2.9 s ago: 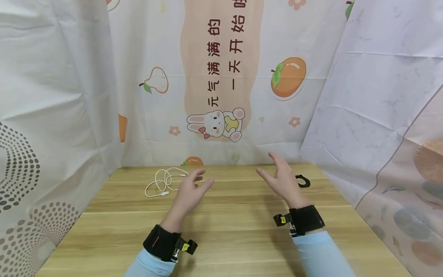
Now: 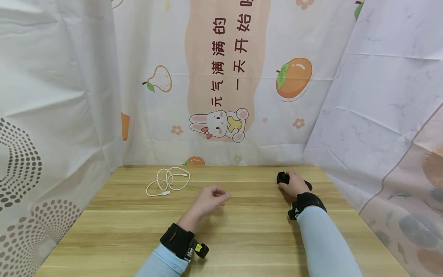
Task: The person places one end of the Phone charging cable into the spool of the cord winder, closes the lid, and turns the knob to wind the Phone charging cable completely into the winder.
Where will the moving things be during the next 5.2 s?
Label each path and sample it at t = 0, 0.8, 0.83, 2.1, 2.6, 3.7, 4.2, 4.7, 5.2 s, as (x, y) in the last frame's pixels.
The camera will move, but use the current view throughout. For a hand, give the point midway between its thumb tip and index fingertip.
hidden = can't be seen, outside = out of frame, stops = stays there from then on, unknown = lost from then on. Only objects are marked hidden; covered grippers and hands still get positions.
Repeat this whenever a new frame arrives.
black cord winder with hinged lid: (283, 178) (280, 179) (280, 179) (251, 184) (240, 192) (228, 217) stops
left hand: (232, 196) (235, 196) (235, 196) (224, 197) (214, 200) (204, 211) (204, 211) (206, 205) (214, 210)
right hand: (288, 178) (285, 178) (285, 178) (254, 183) (242, 193) (230, 219) (231, 219) (236, 202) (237, 214)

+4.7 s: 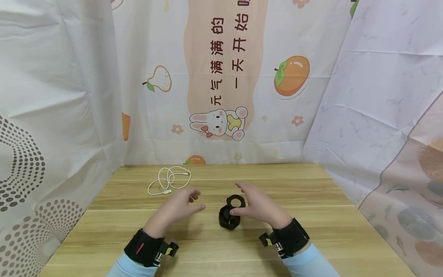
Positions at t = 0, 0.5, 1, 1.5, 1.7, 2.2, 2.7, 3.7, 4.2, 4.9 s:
left hand: (207, 202) (215, 206) (221, 213) (221, 213) (220, 213) (218, 213) (219, 212) (227, 220) stops
right hand: (236, 199) (238, 210) (236, 221) (237, 223) (235, 222) (231, 224) stops

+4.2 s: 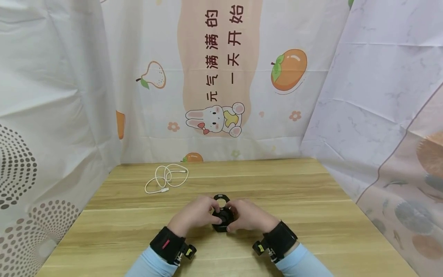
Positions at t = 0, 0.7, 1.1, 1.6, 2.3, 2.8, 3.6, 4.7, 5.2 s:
left hand: (224, 221) (221, 219) (223, 215) (225, 219) (224, 213) (213, 198) (176, 186) (160, 197) (159, 205)
right hand: (229, 221) (229, 220) (229, 221) (229, 220) (229, 220) (231, 203) (219, 190) (200, 192) (198, 194)

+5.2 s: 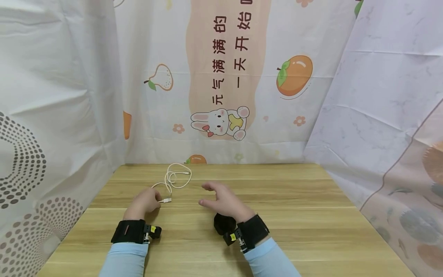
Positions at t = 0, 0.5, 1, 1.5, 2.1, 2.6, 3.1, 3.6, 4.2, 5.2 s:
white phone charging cable: (172, 180) (173, 180) (175, 179) (179, 183) (194, 187) (193, 182) (198, 187) (185, 187) (190, 174) (195, 205)
left hand: (162, 206) (160, 203) (163, 186) (175, 180) (198, 188) (210, 195) (203, 191) (186, 185) (181, 179) (205, 187)
right hand: (203, 195) (203, 195) (206, 190) (208, 187) (209, 189) (209, 196) (218, 192) (234, 185) (242, 180) (228, 188)

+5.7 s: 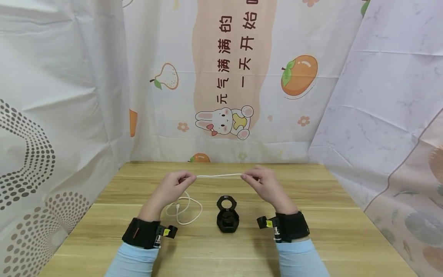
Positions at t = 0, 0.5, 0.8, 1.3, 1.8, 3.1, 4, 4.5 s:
white phone charging cable: (201, 177) (211, 176) (214, 174) (220, 169) (216, 167) (204, 197) (211, 210) (216, 210)
left hand: (199, 181) (189, 185) (177, 181) (146, 176) (131, 169) (139, 188) (210, 178) (224, 193)
right hand: (246, 179) (268, 172) (283, 170) (310, 168) (316, 169) (263, 174) (234, 184) (231, 188)

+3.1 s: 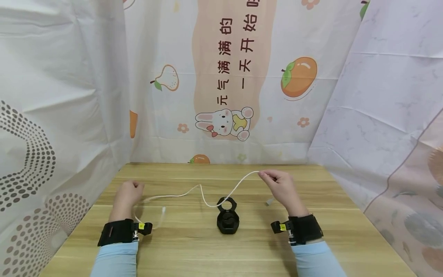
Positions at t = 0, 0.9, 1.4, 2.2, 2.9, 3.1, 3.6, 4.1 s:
white phone charging cable: (204, 199) (211, 211) (217, 211) (211, 191) (208, 189) (209, 193) (209, 204) (210, 213)
left hand: (140, 190) (210, 179) (225, 194) (205, 194) (205, 192) (205, 195) (201, 207) (198, 216)
right hand: (263, 176) (235, 185) (232, 189) (250, 196) (262, 197) (263, 201) (256, 205) (257, 218)

